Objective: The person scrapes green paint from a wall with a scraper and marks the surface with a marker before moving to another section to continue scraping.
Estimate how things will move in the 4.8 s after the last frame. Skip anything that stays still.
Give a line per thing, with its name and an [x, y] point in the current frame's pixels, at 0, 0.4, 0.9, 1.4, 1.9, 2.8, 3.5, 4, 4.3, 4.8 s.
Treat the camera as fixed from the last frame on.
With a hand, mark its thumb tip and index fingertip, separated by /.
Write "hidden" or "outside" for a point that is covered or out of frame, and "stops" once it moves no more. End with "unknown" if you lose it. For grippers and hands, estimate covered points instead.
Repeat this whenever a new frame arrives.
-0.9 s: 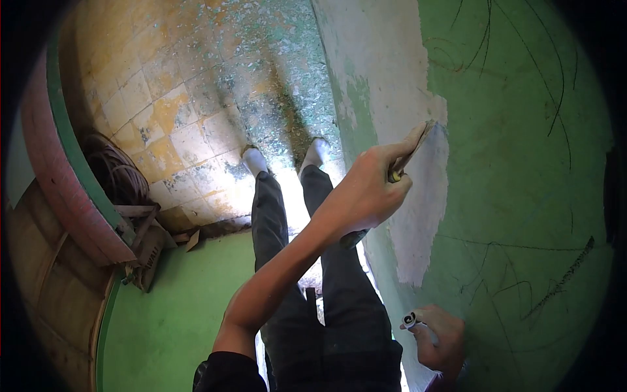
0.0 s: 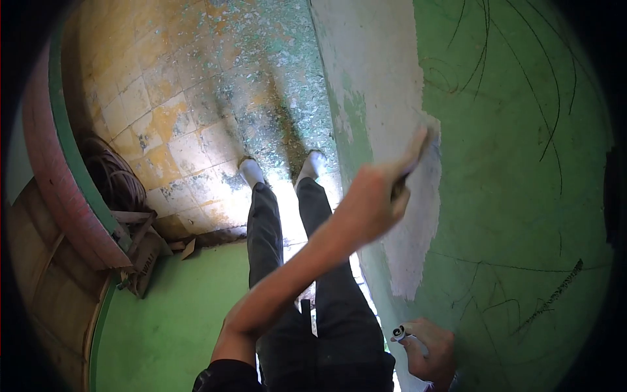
metal paint scraper: [412, 166] [410, 146] [413, 131] [414, 182] [414, 158] [413, 116] [405, 159] [407, 134] [402, 151] [401, 145]
left hand: [395, 189]/[421, 132] [390, 166]/[420, 111] [399, 148]/[419, 87] [405, 196]/[426, 138] [408, 168]/[421, 120] [423, 146]/[412, 74] [411, 189]/[407, 121] [392, 159]/[411, 102] [381, 171]/[413, 122] [385, 166]/[405, 119]

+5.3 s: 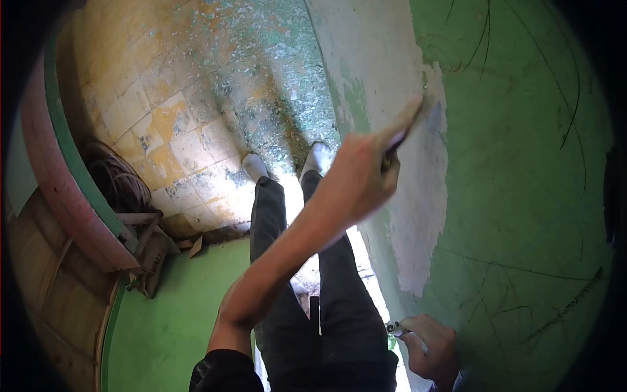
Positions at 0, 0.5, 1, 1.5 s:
left hand: [386, 158]/[411, 103] [389, 156]/[412, 95] [385, 146]/[419, 90] [392, 156]/[420, 93]

